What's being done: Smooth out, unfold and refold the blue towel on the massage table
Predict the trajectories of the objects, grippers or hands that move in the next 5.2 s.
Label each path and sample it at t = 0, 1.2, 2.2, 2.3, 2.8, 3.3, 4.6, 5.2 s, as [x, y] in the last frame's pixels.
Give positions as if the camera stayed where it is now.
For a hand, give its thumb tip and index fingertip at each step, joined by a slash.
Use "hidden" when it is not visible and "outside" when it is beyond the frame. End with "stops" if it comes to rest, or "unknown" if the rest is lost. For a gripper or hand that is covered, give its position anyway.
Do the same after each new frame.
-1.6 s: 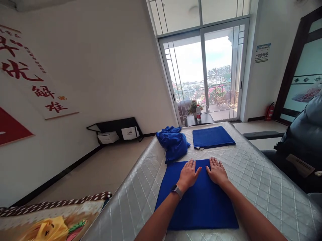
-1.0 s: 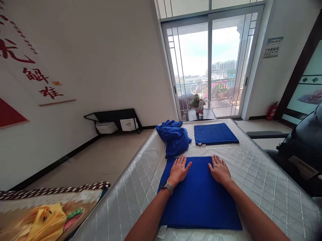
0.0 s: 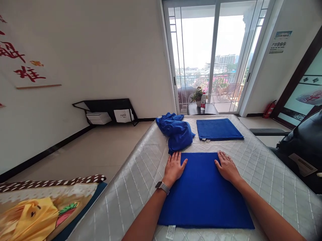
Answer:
left hand: [186, 160]/[180, 153] [187, 161]/[181, 153] [187, 161]/[181, 153] [187, 161]/[181, 153] [187, 161]/[181, 153] [187, 161]/[181, 153] [226, 165]/[220, 157] [189, 161]/[184, 154]
right hand: [216, 161]/[218, 152] [218, 161]/[218, 153] [224, 159]/[225, 151] [225, 158]/[225, 150] [220, 162]/[220, 154] [220, 162]/[221, 154] [221, 165]/[220, 155] [219, 163]/[221, 155]

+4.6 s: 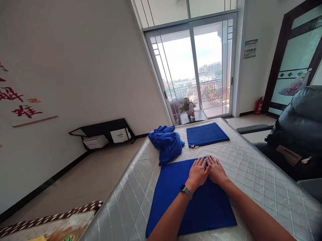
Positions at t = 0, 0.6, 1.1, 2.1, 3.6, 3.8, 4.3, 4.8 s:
left hand: [209, 167]/[206, 160] [177, 169]/[173, 163] [173, 169]/[168, 163] [173, 170]/[168, 163] [176, 169]/[170, 163] [195, 166]/[191, 160] [206, 166]/[203, 159] [176, 170]/[172, 163]
right hand: [207, 168]/[206, 159] [205, 166]/[207, 158] [200, 166]/[202, 157] [200, 166]/[204, 157] [202, 166]/[204, 158] [203, 166]/[204, 158] [204, 167]/[204, 158] unknown

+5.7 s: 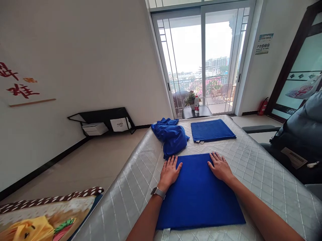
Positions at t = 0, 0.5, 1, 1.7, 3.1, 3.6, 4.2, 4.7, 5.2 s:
left hand: [181, 165]/[177, 157] [177, 165]/[174, 158] [170, 162]/[167, 159] [196, 171]/[194, 162] [179, 165]/[173, 158] stops

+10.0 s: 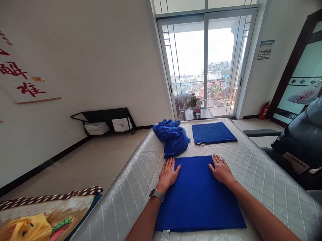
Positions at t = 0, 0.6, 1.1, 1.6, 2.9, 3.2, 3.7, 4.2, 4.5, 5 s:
left hand: [180, 166]/[174, 159] [181, 166]/[174, 159] [192, 167]/[184, 159] [212, 166]/[207, 158] [179, 167]/[173, 160] [178, 168]/[173, 160] [179, 168]/[173, 160] [180, 168]/[173, 160] [212, 171]/[206, 160] [195, 171]/[189, 162]

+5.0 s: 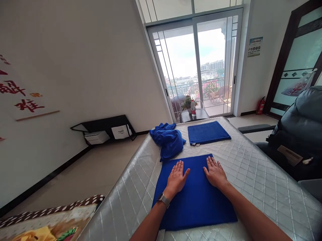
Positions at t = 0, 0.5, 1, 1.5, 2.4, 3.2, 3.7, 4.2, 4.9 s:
left hand: [189, 171]/[184, 163] [175, 174]/[169, 166] [174, 174]/[169, 166] [175, 174]/[168, 166] [211, 174]/[207, 164] [171, 184]/[165, 173] [171, 185]/[164, 175] [217, 186]/[213, 172] [170, 199]/[164, 184]
right hand: [204, 167]/[207, 158] [203, 167]/[207, 158] [203, 168]/[207, 159] [204, 174]/[208, 164] [208, 176]/[208, 165] [205, 175]/[208, 164] [208, 190]/[212, 176] [213, 192]/[211, 177] [209, 189]/[211, 176]

